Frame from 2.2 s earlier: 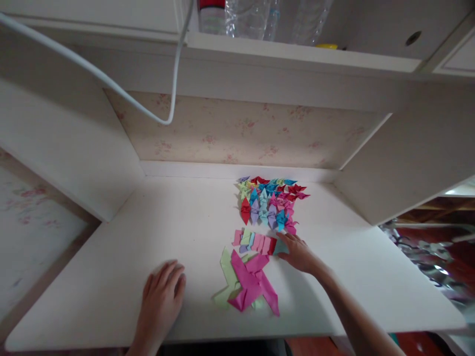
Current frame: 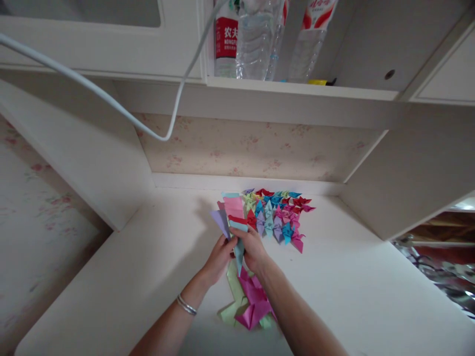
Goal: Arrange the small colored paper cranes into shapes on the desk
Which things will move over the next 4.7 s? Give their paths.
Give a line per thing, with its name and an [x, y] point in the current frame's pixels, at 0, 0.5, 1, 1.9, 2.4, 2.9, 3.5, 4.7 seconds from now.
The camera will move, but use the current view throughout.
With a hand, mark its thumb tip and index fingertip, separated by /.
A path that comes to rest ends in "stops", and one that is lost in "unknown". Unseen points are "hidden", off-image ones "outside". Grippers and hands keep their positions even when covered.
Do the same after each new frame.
stack of folded paper triangles: [235, 222] [207, 206] [185, 195] [181, 200] [185, 195] [182, 199] [182, 197] [181, 201]
left hand: [240, 236]/[241, 230] [207, 214]/[208, 218] [186, 191]/[179, 195] [172, 191]/[162, 190] [189, 201]/[185, 205] [182, 200]/[178, 204] [190, 206]/[186, 203] [177, 202]/[174, 204]
right hand: [230, 229]/[233, 226] [265, 237]/[262, 231] [296, 281]/[293, 280] stops

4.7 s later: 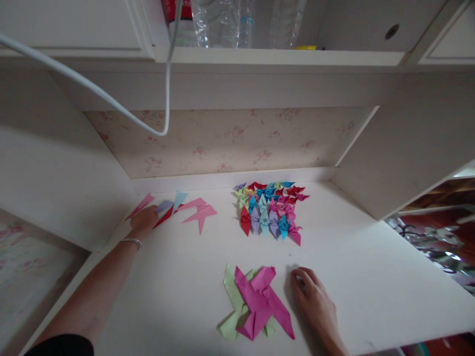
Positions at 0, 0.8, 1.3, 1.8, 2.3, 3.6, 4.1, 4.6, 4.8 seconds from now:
stack of folded paper triangles: [166, 209] [167, 210] [167, 206] [166, 203] [158, 217] stops
large magenta paper pinwheel: [260, 300] [260, 300] [260, 300] [260, 300] [245, 304] [202, 205] [180, 206] [162, 206] [162, 206]
large light green paper pinwheel: [236, 303] [236, 303] [236, 303] [236, 303] [225, 338] [203, 224] [189, 204] stops
left hand: [161, 210]/[159, 212] [193, 213]/[195, 205] unknown
right hand: [295, 279]/[292, 274] [295, 280]/[292, 275] [295, 279]/[292, 274] [291, 281]/[286, 274] [255, 272]/[252, 272] [260, 277]/[258, 283] [260, 273]/[259, 281] [260, 275]/[258, 281] [263, 270]/[260, 270]

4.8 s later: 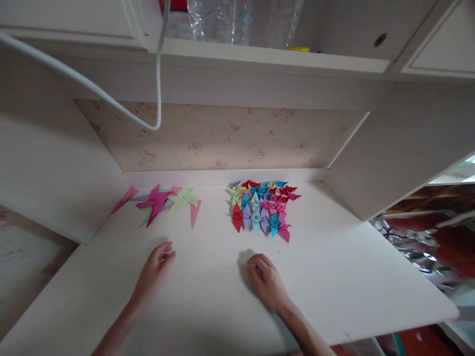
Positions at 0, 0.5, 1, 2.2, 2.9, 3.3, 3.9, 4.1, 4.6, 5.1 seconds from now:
bunch of blue and lilac paper cranes: [265, 222] [266, 220] [249, 210] [247, 204] [159, 189] stops
bunch of red, lilac and blue paper cranes: [240, 218] [240, 218] [240, 218] [240, 218] [240, 218] [240, 218] [235, 208] [236, 209] [236, 208] [174, 192]
left hand: [174, 251]/[171, 244] [179, 295]/[180, 291] [182, 295]/[185, 291] [179, 298]/[186, 296] [178, 297]/[185, 296] [209, 267]/[210, 259] [244, 222]/[246, 203] [242, 221]/[247, 202] [234, 220]/[238, 213] [182, 205]/[189, 190]
right hand: [251, 264]/[249, 264] [264, 226]/[270, 212] [244, 228]/[250, 207] [243, 206]/[243, 203] [178, 202]/[178, 195] [244, 233]/[245, 243] [258, 240]/[258, 247] stops

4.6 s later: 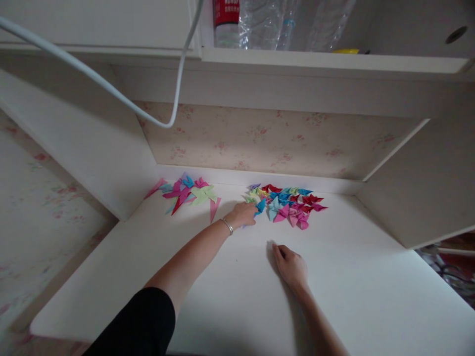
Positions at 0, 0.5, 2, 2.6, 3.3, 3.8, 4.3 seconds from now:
bunch of red, lilac and blue paper cranes: [254, 210] [197, 186] [178, 192] stops
bunch of mint and pink paper cranes: [278, 211] [278, 211] [270, 208] [273, 208] [272, 206] [226, 198] [194, 196]
left hand: [252, 222]/[256, 215] [204, 200]/[212, 186] [188, 276]/[190, 262] stops
right hand: [275, 246]/[274, 253] [274, 246]/[273, 252] [269, 208]/[271, 201] [272, 208]/[277, 209] [274, 203]/[277, 205] [226, 191]/[231, 196] [223, 198]/[223, 196]

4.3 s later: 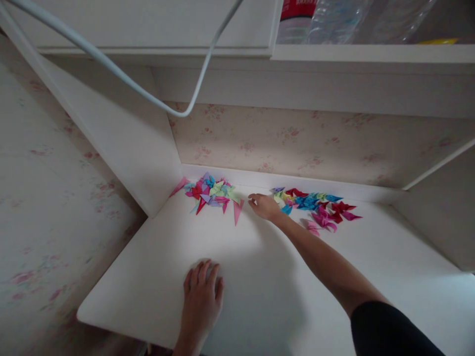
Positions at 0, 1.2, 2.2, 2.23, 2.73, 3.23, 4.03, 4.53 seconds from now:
light pink paper crane: [311, 226] [244, 210] [244, 189] stops
bunch of green, yellow and lilac paper cranes: [281, 199] [281, 199] [281, 199] [281, 199] [283, 196] [286, 201] [283, 207] [232, 180]
left hand: [217, 278]/[219, 266] [218, 280]/[220, 267] [286, 245]/[283, 224] [289, 242]/[286, 220] [299, 215]/[298, 195] [294, 213]/[294, 201] [283, 215]/[284, 211] [236, 189]/[236, 185]
right hand: [251, 201]/[249, 198] [248, 213]/[244, 211] [325, 261]/[319, 259] [324, 260]/[318, 259] [323, 257]/[319, 256] stops

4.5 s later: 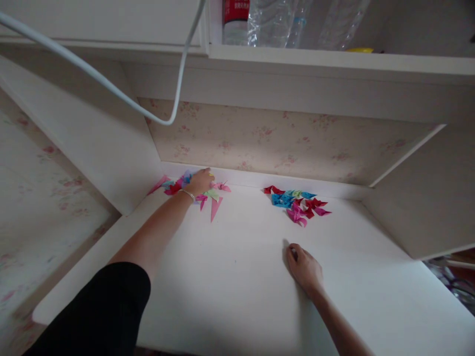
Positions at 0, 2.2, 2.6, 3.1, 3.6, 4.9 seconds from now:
bunch of green, yellow and lilac paper cranes: [209, 178] [192, 184] stops
bunch of red and blue paper cranes: [278, 197] [267, 191] [262, 190] [259, 192] [207, 176] [201, 186]
bunch of magenta paper cranes: [297, 214] [297, 214] [297, 214] [297, 214] [297, 214] [293, 203]
left hand: [213, 187]/[213, 182] [181, 268]/[183, 257] stops
right hand: [290, 250]/[289, 249] [261, 195]/[269, 186] [258, 193]/[263, 187] [256, 194]/[261, 189] [203, 178]/[207, 169] [284, 202]/[293, 196]

